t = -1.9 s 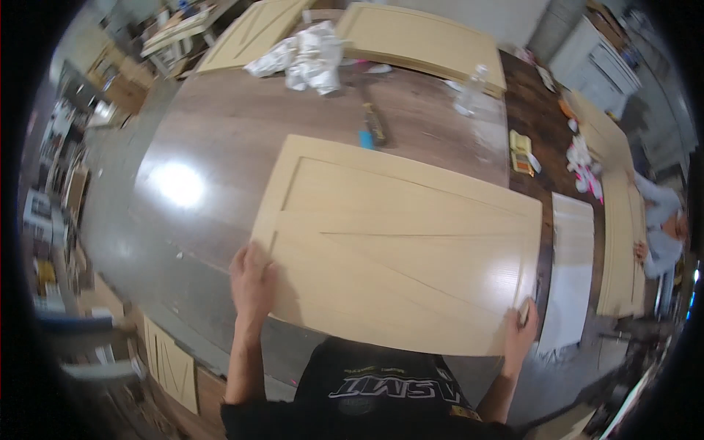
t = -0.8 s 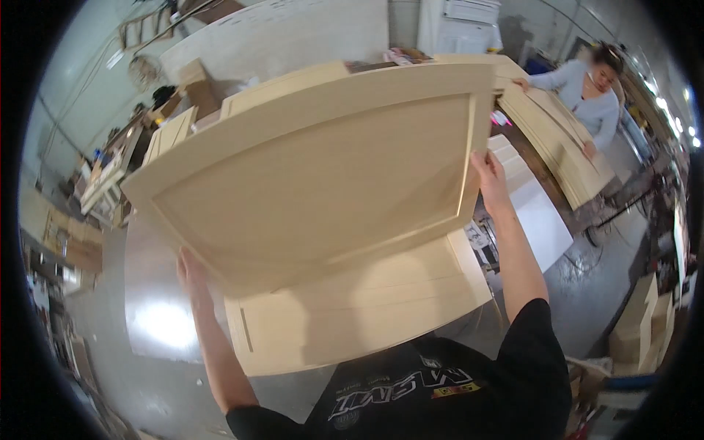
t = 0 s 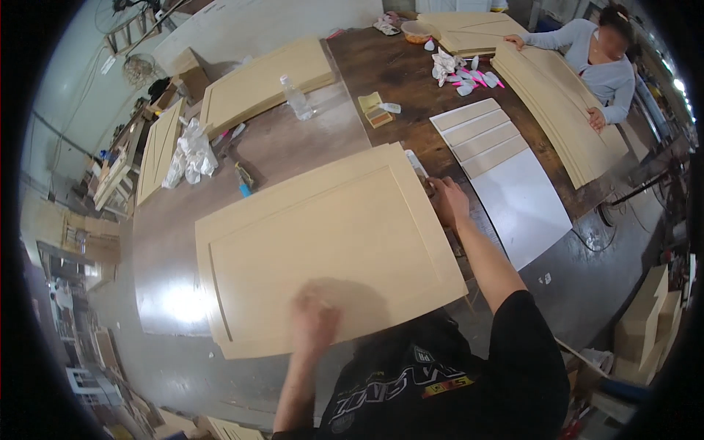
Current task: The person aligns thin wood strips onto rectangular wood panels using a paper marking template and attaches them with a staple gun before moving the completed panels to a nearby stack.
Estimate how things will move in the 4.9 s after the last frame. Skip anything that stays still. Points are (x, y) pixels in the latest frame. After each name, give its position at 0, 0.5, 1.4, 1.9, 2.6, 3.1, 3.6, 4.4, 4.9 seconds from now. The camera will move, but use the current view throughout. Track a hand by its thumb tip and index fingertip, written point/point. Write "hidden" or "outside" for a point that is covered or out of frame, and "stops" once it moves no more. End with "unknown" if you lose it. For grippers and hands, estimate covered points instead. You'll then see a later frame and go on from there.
white paper template with wooden handle: (418, 168) (418, 250) (414, 232) (414, 232) (414, 238) (407, 234) stops
thin wood strip: (494, 157) (494, 157) (500, 156) (502, 180) (407, 266) (381, 249) (387, 247) (388, 246) (387, 239)
left hand: (338, 309)/(329, 294) (392, 307)/(390, 306) (383, 311)/(381, 312) (377, 312)/(377, 312) (423, 282)/(396, 263) (392, 248)/(370, 239) (395, 240)/(378, 236) (389, 246)/(378, 223) (378, 224)/(373, 196)
right hand: (431, 193)/(434, 178) (420, 250)/(418, 221) (488, 172)/(484, 156) (498, 184)/(497, 166) (399, 220)/(395, 193) (398, 222)/(397, 198) (399, 225)/(397, 202) (400, 225)/(398, 202) (408, 215)/(404, 193)

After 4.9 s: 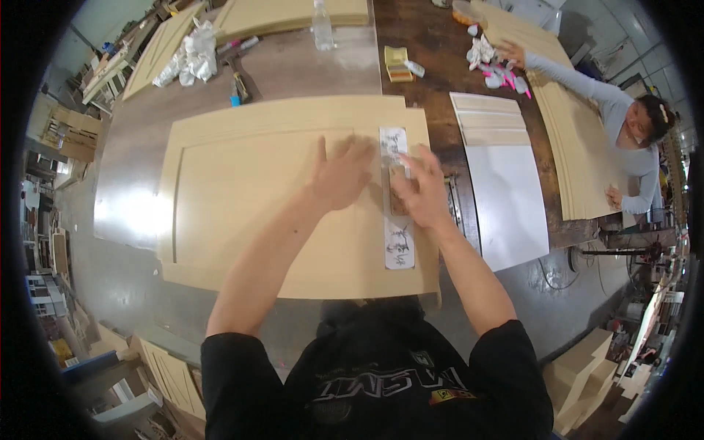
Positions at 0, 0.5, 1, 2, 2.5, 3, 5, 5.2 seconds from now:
beige wood panel with diagonal trim: (295, 198) (295, 198) (295, 198) (295, 198) (295, 198) (295, 198) (298, 98) (305, 113)
yellow and black staple gun: (453, 203) (453, 200) (420, 141) (424, 245) (414, 255) (451, 198) hidden hidden
left hand: (364, 178)/(368, 148) (368, 173)/(354, 142) (366, 172)/(353, 142) (362, 247)/(357, 219) (363, 256)/(353, 220) (359, 249)/(351, 217) (270, 192)/(292, 182) (267, 211)/(294, 185)
right hand: (399, 178)/(403, 154) (440, 184)/(458, 163) (399, 133)/(390, 115) (417, 261)/(402, 218) (408, 276)/(395, 234) (453, 167)/(455, 159) (528, 165)/(541, 123) (560, 176)/(559, 145)

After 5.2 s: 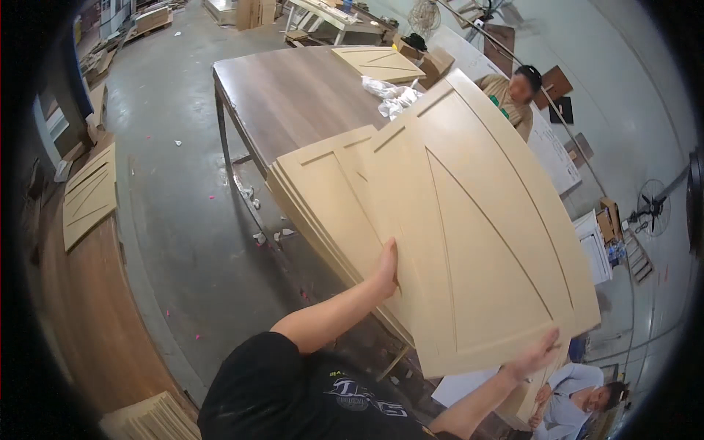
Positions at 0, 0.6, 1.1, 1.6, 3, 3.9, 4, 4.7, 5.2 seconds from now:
beige wood panel with diagonal trim: (482, 225) (312, 335) (201, 433) hidden hidden hidden hidden hidden hidden
beige wood panel with diagonal trim: (336, 203) (336, 203) (336, 203) (336, 203) (336, 203) (381, 221) (378, 224) (408, 232) (375, 250)
white paper template with wooden handle: (450, 303) (450, 303) (450, 303) (450, 303) (450, 303) (450, 303) (451, 306) (455, 326) (457, 337)
left hand: (395, 236)/(412, 242) (159, 347)/(167, 335) outside unknown
right hand: (550, 328)/(552, 323) (483, 313)/(473, 302) (259, 309)/(251, 305) (138, 432)/(140, 429) (332, 360)/(332, 350) (449, 341)/(447, 336) (477, 355)/(471, 346) (481, 305)/(479, 308) (444, 323)/(455, 321)

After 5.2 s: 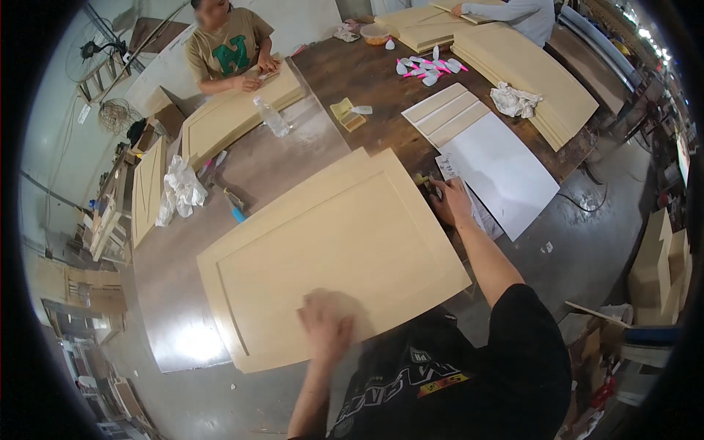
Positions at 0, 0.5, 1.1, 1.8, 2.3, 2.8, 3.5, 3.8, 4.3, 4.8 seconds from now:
white paper template with wooden handle: (453, 187) (475, 186) (403, 216) (394, 222) (394, 222) (398, 219) stops
thin wood strip: (459, 124) (459, 124) (459, 124) (455, 131) (489, 166) (401, 247) (377, 231) stops
left hand: (349, 319)/(331, 298) (402, 317)/(388, 290) (394, 306)/(387, 297) (360, 303)/(359, 303) (404, 283)/(395, 276) (422, 267)/(400, 242) (390, 231)/(366, 228) (390, 229)/(369, 228) (392, 240)/(379, 220) (371, 216)/(363, 194)
right hand: (432, 198)/(434, 181) (472, 183)/(473, 166) (392, 207)/(392, 191) (452, 147)/(448, 128) (479, 142)/(472, 138) (395, 212)/(388, 190) stops

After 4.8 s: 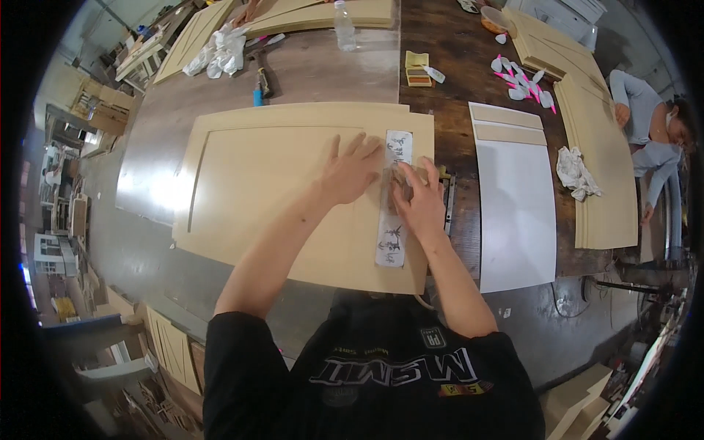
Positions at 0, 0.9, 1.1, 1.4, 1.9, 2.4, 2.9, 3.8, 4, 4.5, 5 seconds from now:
white paper template with wooden handle: (394, 198) (399, 195) (399, 195) (399, 195) (399, 195) (399, 195) (399, 195) (399, 195) (399, 195) (395, 196) (475, 186)
yellow and black staple gun: (448, 200) (455, 180) (482, 182) (423, 149) (394, 139) (394, 140) (396, 233) (403, 251) (474, 218) (450, 199) (450, 199)
left hand: (371, 174)/(378, 148) (372, 176)/(362, 143) (374, 176)/(362, 142) (374, 174)/(363, 140) (374, 174)/(362, 140) (375, 173)/(363, 139) (369, 198)/(358, 162) (355, 233)/(356, 202) (354, 229)/(358, 203) (352, 234)/(354, 207) (348, 232)/(352, 204)
right hand: (395, 186)/(403, 164) (440, 177)/(453, 155) (482, 157)/(486, 153) (425, 131)/(417, 105) (385, 127)/(387, 120) (384, 125)/(393, 132) (411, 217)/(407, 173) (428, 230)/(432, 191) (476, 181)/(486, 174) (387, 198)/(401, 167) (477, 185)/(488, 167)

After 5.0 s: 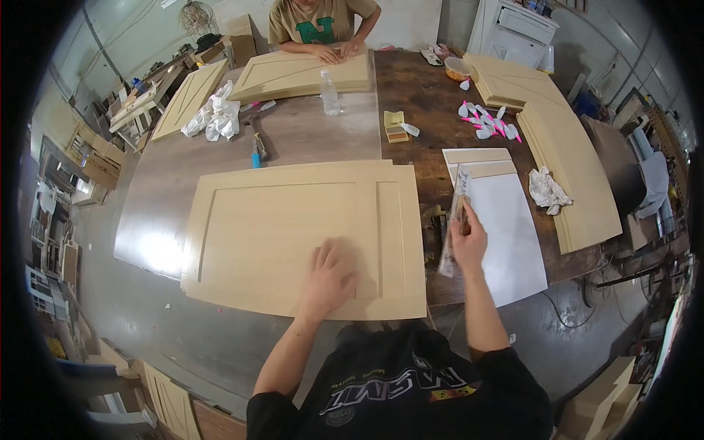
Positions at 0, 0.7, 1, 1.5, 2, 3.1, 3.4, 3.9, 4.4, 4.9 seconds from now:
beige wood panel with diagonal trim: (306, 240) (302, 241) (291, 241) (302, 138) (282, 277) outside outside outside outside hidden
white paper template with wooden handle: (455, 220) (454, 192) stops
left hand: (352, 275)/(352, 251) (311, 312)/(307, 290) (272, 300)/(274, 286) (279, 223)/(305, 211) (194, 363)/(193, 344) outside unknown
right hand: (456, 219)/(464, 202) (435, 254)/(432, 231) (427, 250)/(423, 235) (397, 189)/(415, 155) (459, 211)/(447, 203) outside outside outside (339, 437)/(332, 429) (368, 289)/(374, 268)

